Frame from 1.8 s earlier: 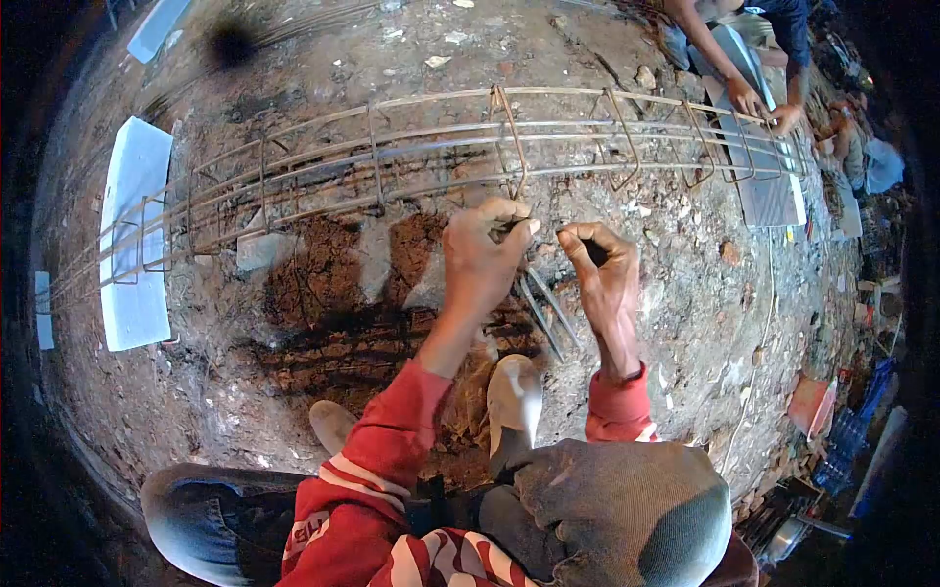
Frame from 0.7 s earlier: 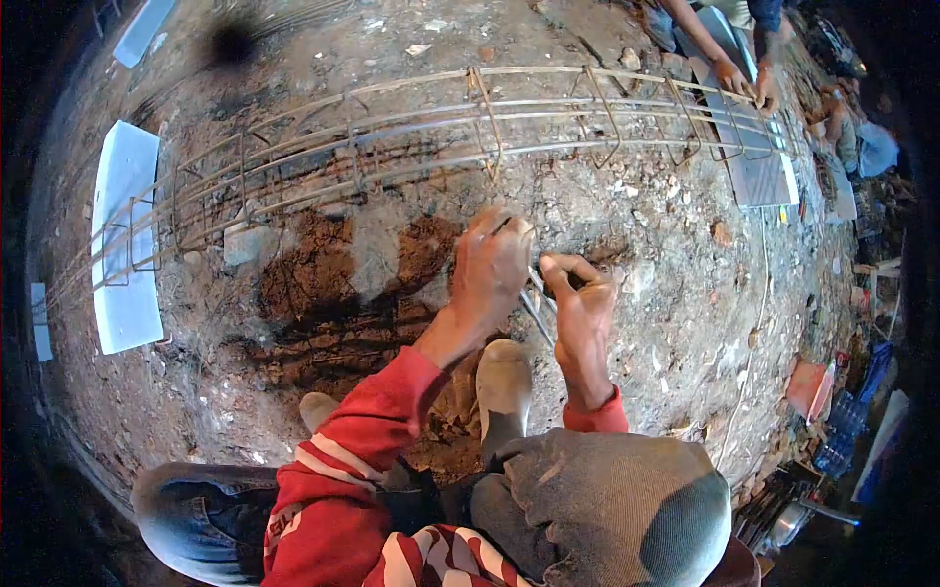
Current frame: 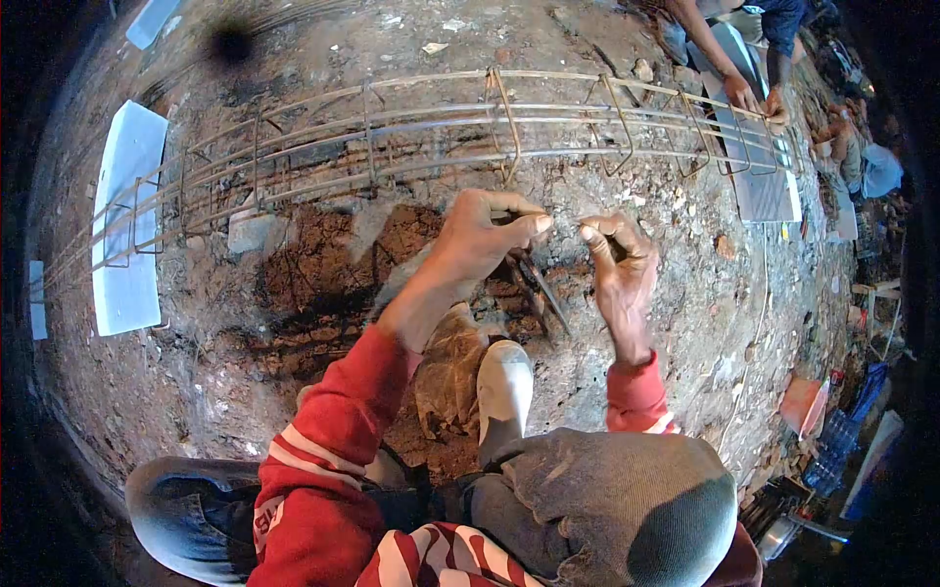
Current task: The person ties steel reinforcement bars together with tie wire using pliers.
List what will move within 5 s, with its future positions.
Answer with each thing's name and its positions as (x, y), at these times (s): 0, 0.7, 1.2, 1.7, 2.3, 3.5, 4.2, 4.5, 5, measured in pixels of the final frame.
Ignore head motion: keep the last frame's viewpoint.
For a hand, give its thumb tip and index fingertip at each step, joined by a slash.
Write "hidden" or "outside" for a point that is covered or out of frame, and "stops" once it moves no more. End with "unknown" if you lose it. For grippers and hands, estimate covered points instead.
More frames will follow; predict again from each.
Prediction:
thin tie wire: (566, 225) (534, 259) (501, 172) (499, 171) (544, 164) (517, 159) (516, 161) (512, 163) (515, 172)
left hand: (545, 227)/(546, 230) (514, 251)/(509, 250) (495, 138)/(459, 129) (511, 158)/(484, 149) (502, 164)/(477, 150) (510, 165)/(496, 166) (511, 160)/(496, 165) (499, 161)/(498, 167) (505, 156)/(489, 158)
right hand: (581, 233)/(579, 229) (555, 264)/(557, 262) (510, 201)/(511, 191) (497, 192)/(494, 185) (583, 186)/(578, 172) (535, 166)/(534, 154) (547, 205)/(534, 160) (544, 204)/(531, 165) (523, 182)/(527, 176)

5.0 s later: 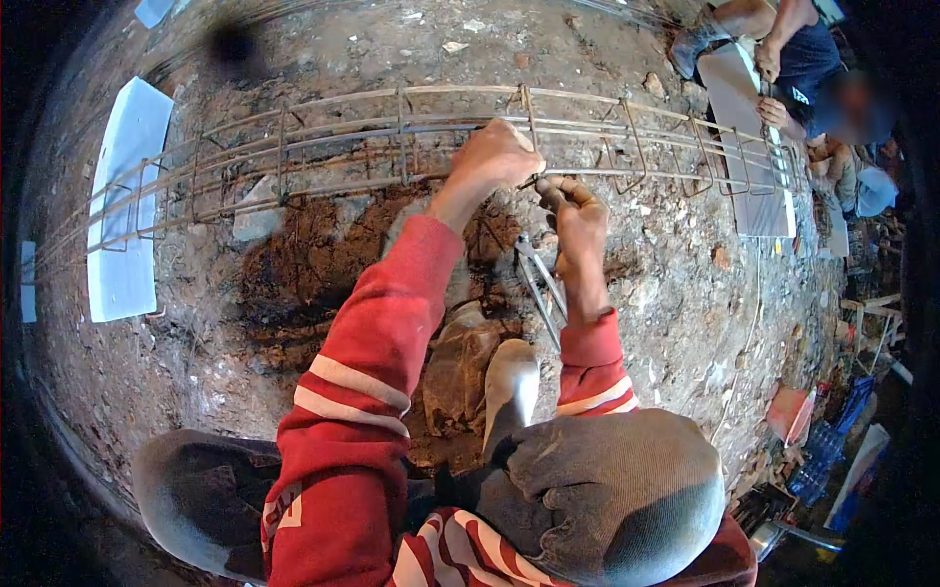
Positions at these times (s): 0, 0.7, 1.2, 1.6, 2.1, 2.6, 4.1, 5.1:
steel pliers: (539, 282) (555, 253) (561, 220) (560, 219) (557, 217) (553, 220) (538, 232) (545, 249)
left hand: (531, 161)/(512, 162) (531, 162)/(505, 140) (533, 157)/(510, 152) (538, 161)/(503, 144) (535, 164)/(513, 160) (534, 163)/(521, 156) (542, 167)/(513, 170) (542, 136)/(528, 139)
right hand: (546, 188)/(549, 182) (559, 290)/(564, 272) (593, 267)/(591, 217) (587, 265)/(588, 212) (590, 267)/(594, 209) (591, 257)/(583, 207) (522, 255)/(537, 238) (538, 285)/(538, 277)

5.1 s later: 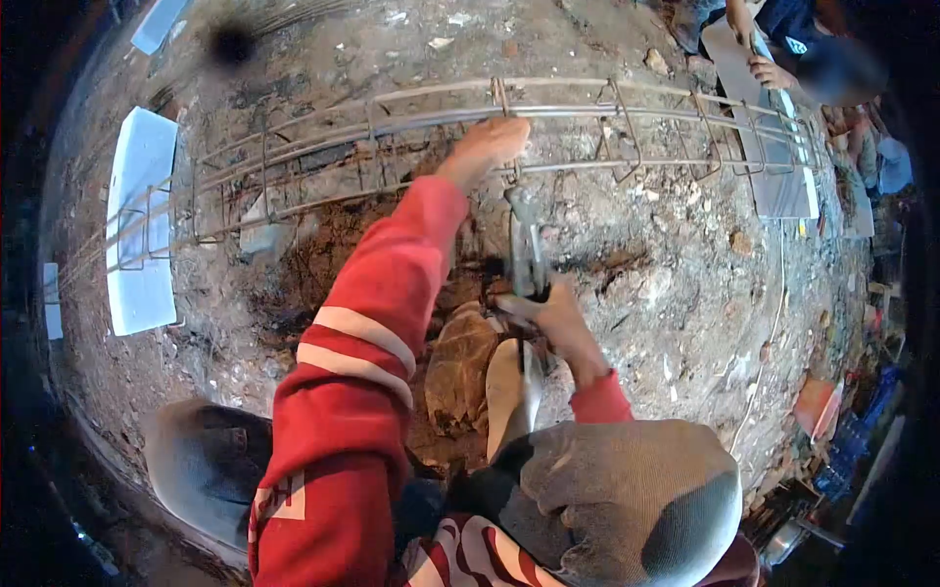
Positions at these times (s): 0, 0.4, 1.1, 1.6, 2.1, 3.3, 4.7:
steel pliers: (526, 247) (549, 227) (559, 228) (547, 231) (551, 237) stops
right hand: (529, 283)/(531, 274) (547, 281)/(548, 264) (569, 287)/(567, 250) (532, 262)/(544, 240) (550, 293)/(555, 269) (560, 298)/(539, 303) (529, 285)/(503, 290)

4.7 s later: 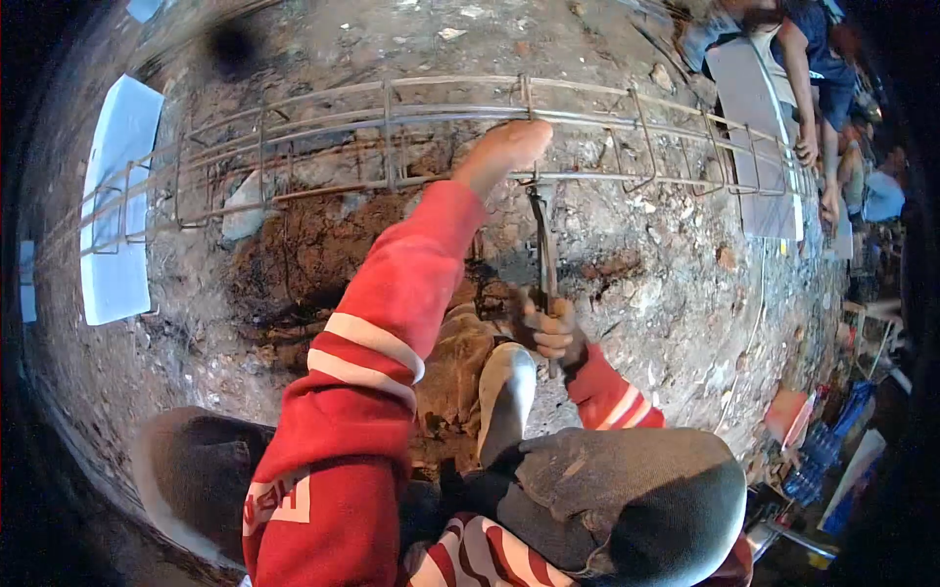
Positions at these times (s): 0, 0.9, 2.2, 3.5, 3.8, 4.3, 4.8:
steel pliers: (545, 245) (530, 266) (555, 238) stops
left hand: (548, 134)/(534, 142) (546, 181)/(510, 156) (298, 242)/(287, 227) (374, 367)/(373, 324) (351, 359)/(348, 356) (250, 426)/(241, 416) (684, 179)/(660, 143)
right hand: (532, 291)/(505, 293) (540, 336)/(524, 318) (522, 272)/(490, 240) (635, 218)/(629, 215) (703, 200)/(698, 196) (761, 219)/(758, 217) (799, 252)/(795, 244)

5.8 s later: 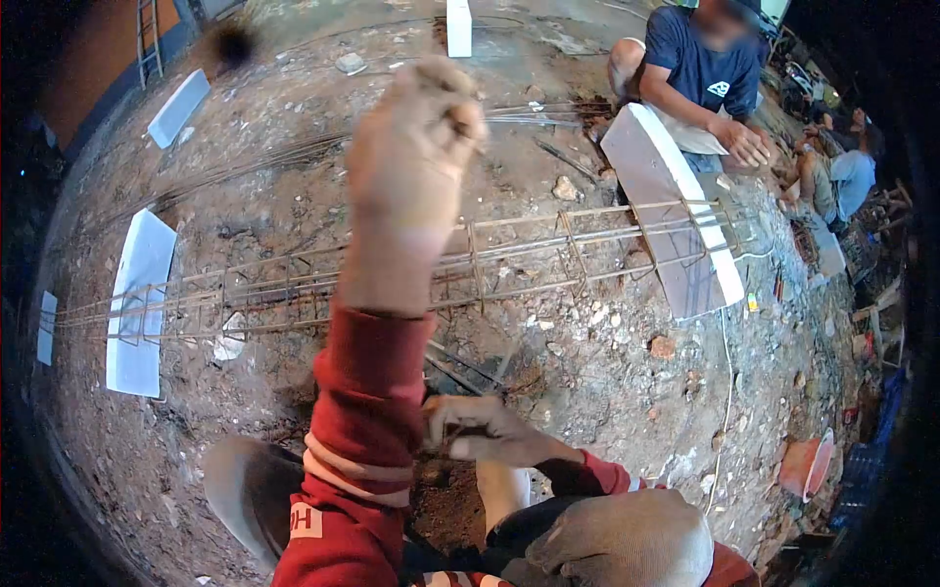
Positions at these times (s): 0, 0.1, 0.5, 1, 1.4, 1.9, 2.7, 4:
thin tie wire: (507, 360) (452, 311) (489, 266) (531, 311) (551, 333) (519, 338) (479, 304) hidden
left hand: (392, 76)/(439, 72) (306, 72)/(346, 57) (205, 84)/(236, 51) (343, 158)/(370, 156) (543, 281)/(555, 300) (524, 305)/(516, 300) (484, 296)/(468, 299) (481, 296)/(464, 289)
right hand: (463, 461)/(433, 416) (499, 447)/(469, 429) (412, 455)/(390, 411) (635, 413)/(623, 400) (553, 392)/(555, 363) (529, 345)/(523, 342) (480, 316)/(478, 310) (489, 318)/(489, 317)

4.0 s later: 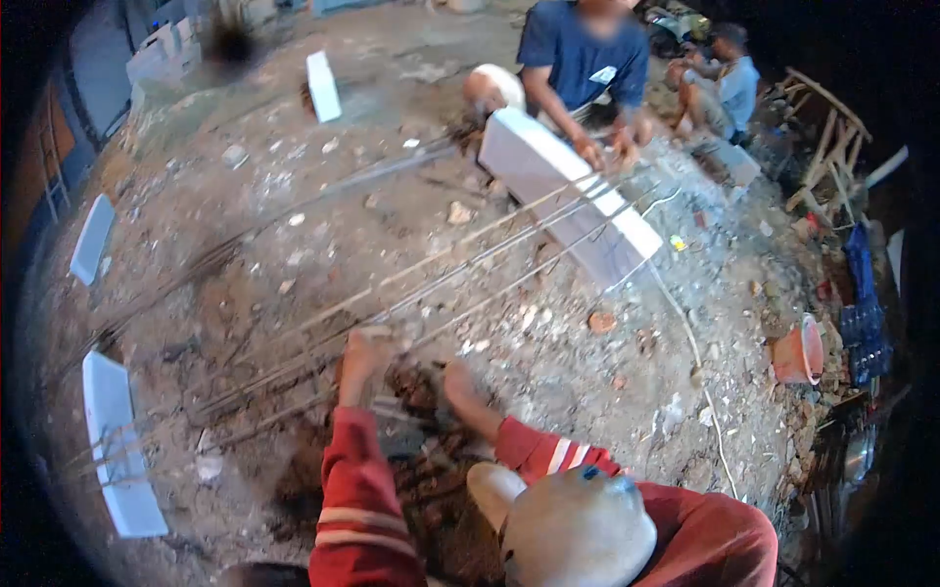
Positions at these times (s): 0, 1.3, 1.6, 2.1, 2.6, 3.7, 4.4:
thin tie wire: hidden (404, 351) (407, 345) (412, 335) (404, 337) (422, 360) (424, 353)
right hand: (424, 359)/(425, 358) (409, 362)/(418, 365) (430, 356)/(429, 350) (420, 316)/(418, 308) (419, 340)/(412, 328) (432, 369)/(423, 353) (475, 433)/(473, 429)

